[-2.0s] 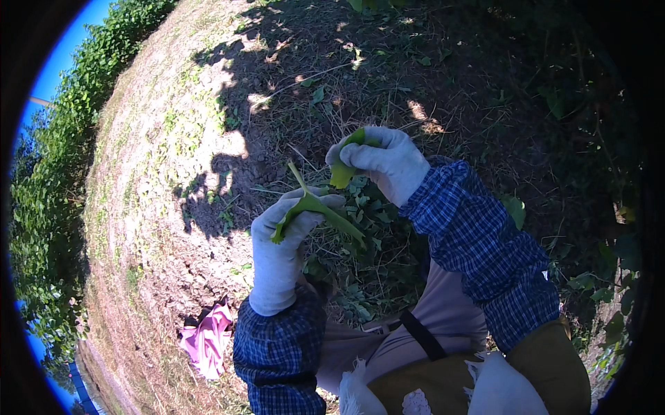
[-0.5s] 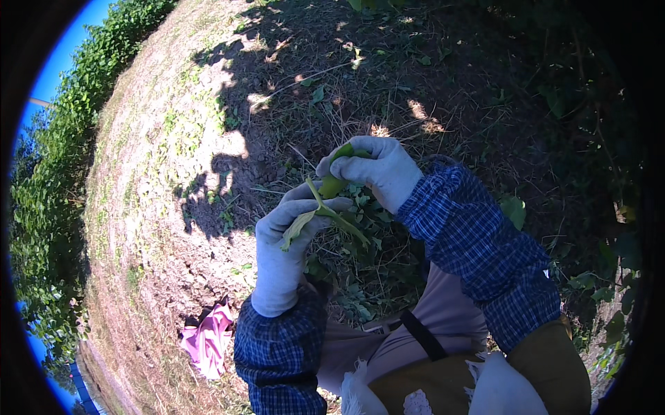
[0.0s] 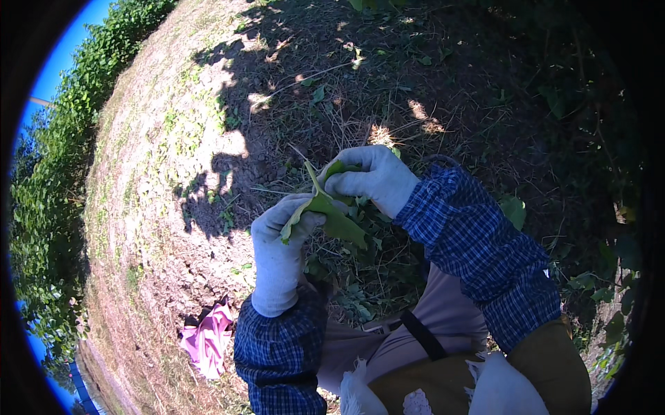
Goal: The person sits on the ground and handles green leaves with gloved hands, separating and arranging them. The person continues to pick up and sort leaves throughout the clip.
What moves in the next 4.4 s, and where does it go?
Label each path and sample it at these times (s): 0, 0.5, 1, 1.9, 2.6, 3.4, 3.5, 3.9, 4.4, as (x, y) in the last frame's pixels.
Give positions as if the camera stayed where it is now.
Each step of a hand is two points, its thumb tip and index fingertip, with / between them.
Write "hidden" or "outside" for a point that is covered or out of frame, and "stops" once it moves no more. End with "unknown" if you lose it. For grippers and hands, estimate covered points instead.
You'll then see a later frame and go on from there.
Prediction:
large green leaf with stem: (321, 207) (306, 208) (312, 208) (306, 207) (317, 209) (301, 208) (298, 207) (310, 208) (295, 204)
small torn green leaf pieces: (336, 168) (352, 144) (343, 168) (340, 168) (336, 178) (356, 155) (354, 152) (337, 180) (347, 159)
right hand: (330, 187)/(320, 181) (342, 158)/(331, 156) (333, 185)/(324, 181) (332, 185)/(327, 179) (332, 193)/(325, 188) (343, 171)/(333, 169) (344, 166)/(334, 166) (329, 196)/(327, 193) (340, 162)/(335, 164)

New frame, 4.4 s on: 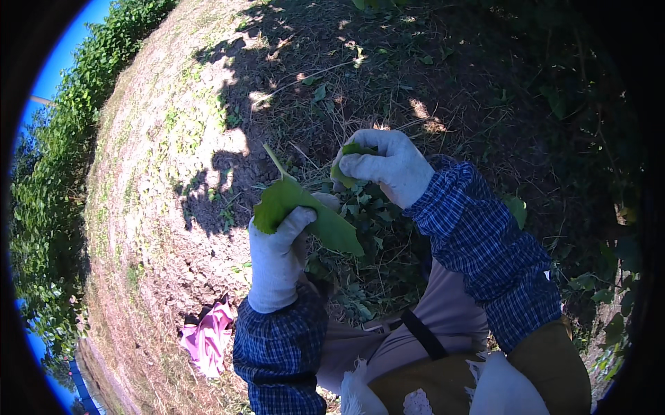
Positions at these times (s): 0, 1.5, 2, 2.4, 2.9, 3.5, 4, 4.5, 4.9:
large green leaf with stem: (295, 202) (303, 185) (311, 181) (290, 181) (294, 180) (300, 181) (307, 183) (315, 186) (308, 189)
small torn green leaf pieces: (348, 158) (335, 175) (342, 167) (341, 170) (343, 185) (343, 176) (350, 158) (351, 165) (346, 156)
left hand: (308, 210)/(314, 197) (327, 203)/(320, 182) (324, 198)/(322, 188) (310, 199)/(306, 186) (314, 195)/(318, 190) (321, 200)/(324, 192) (329, 211)/(324, 191) (334, 215)/(331, 195) (331, 210)/(334, 201)
right hand: (341, 160)/(336, 162) (332, 191)/(338, 184) (341, 173)/(346, 163) (332, 182)/(335, 185) (332, 203)/(339, 189) (329, 191)/(329, 187) (334, 174)/(336, 173) (339, 176)/(342, 164) (334, 172)/(335, 171)

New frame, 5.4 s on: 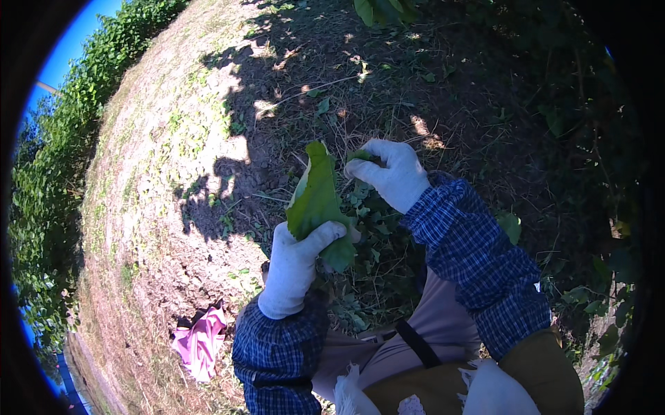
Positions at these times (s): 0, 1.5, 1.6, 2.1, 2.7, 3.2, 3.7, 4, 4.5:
large green leaf with stem: (318, 202) (330, 207) (333, 210) (333, 209) (335, 210) (333, 210) (332, 211) (330, 219) (340, 218)
small torn green leaf pieces: (359, 157) (352, 172) (350, 171) (364, 144) (357, 165) (353, 157) (364, 147) (335, 172) (350, 161)
left hand: (336, 221)/(344, 219) (326, 213)/(323, 200) (324, 215)/(325, 207) (316, 215)/(321, 213) (319, 215)/(323, 215) (316, 215)/(319, 215) (314, 211)/(317, 210) (315, 214)/(318, 213) (324, 215)/(327, 215)
right hand: (347, 166)/(349, 166) (347, 183)/(345, 177) (345, 184)/(343, 180) (358, 153)/(354, 154) (345, 178)/(345, 178) (348, 169)/(343, 164) (355, 152)/(354, 154) (338, 187)/(333, 175) (347, 166)/(345, 166)

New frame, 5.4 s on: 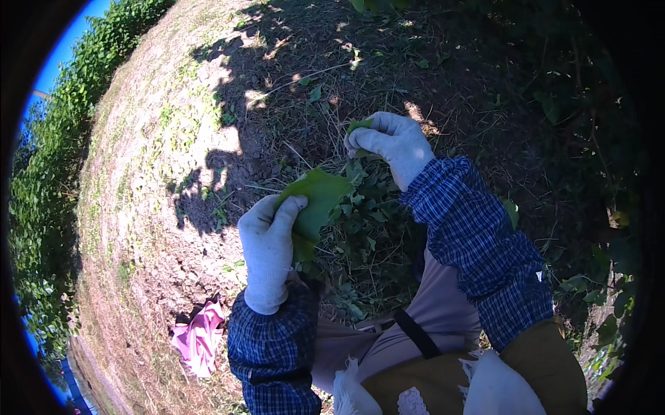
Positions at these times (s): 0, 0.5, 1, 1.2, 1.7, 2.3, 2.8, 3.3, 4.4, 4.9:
large green leaf with stem: (315, 201) (328, 204) (331, 207) (333, 217) (332, 215) (337, 205) (258, 173) (270, 165) (262, 165) (261, 165)
small torn green leaf pieces: (359, 129) (334, 165) (328, 162) (323, 187) (326, 169) (333, 164) (321, 177) hidden hidden hidden
left hand: (297, 198)/(300, 198) (312, 203)/(315, 203) (312, 205)/(315, 204) (320, 209)/(322, 208) (315, 207)/(319, 205) (325, 208)/(328, 207) (240, 182)/(261, 165) (247, 179)/(279, 157) (242, 182)/(270, 160) (238, 181)/(269, 158)
right hand: (351, 137)/(348, 138) (329, 179)/(329, 176) (330, 183)/(322, 167) (325, 194)/(319, 186) (328, 182)/(325, 175) (332, 176)/(327, 173) (331, 194)/(313, 178) (315, 218)/(299, 202) (313, 244)/(294, 233) (316, 226)/(292, 205)

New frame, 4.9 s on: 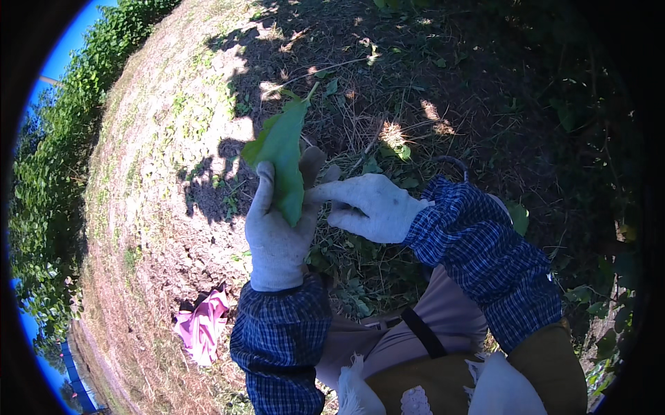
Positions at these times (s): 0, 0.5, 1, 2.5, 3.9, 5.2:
right hand: (333, 218)/(310, 196) (333, 231)/(315, 210) (334, 239)/(319, 221) (333, 219)/(314, 195) (332, 241)/(302, 207) (329, 233)/(314, 203)

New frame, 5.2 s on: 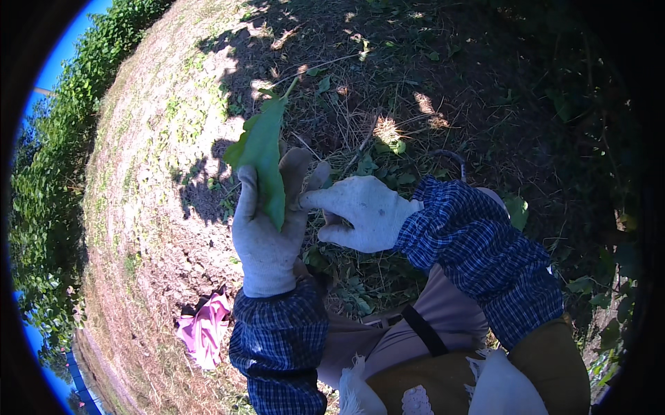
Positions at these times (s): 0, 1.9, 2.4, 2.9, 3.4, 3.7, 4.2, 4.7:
right hand: (323, 235)/(307, 204) (327, 247)/(306, 215) (327, 249)/(306, 216) (328, 249)/(307, 217) (326, 249)/(311, 219) (323, 245)/(306, 217) (322, 242)/(311, 217) (323, 251)/(315, 225)

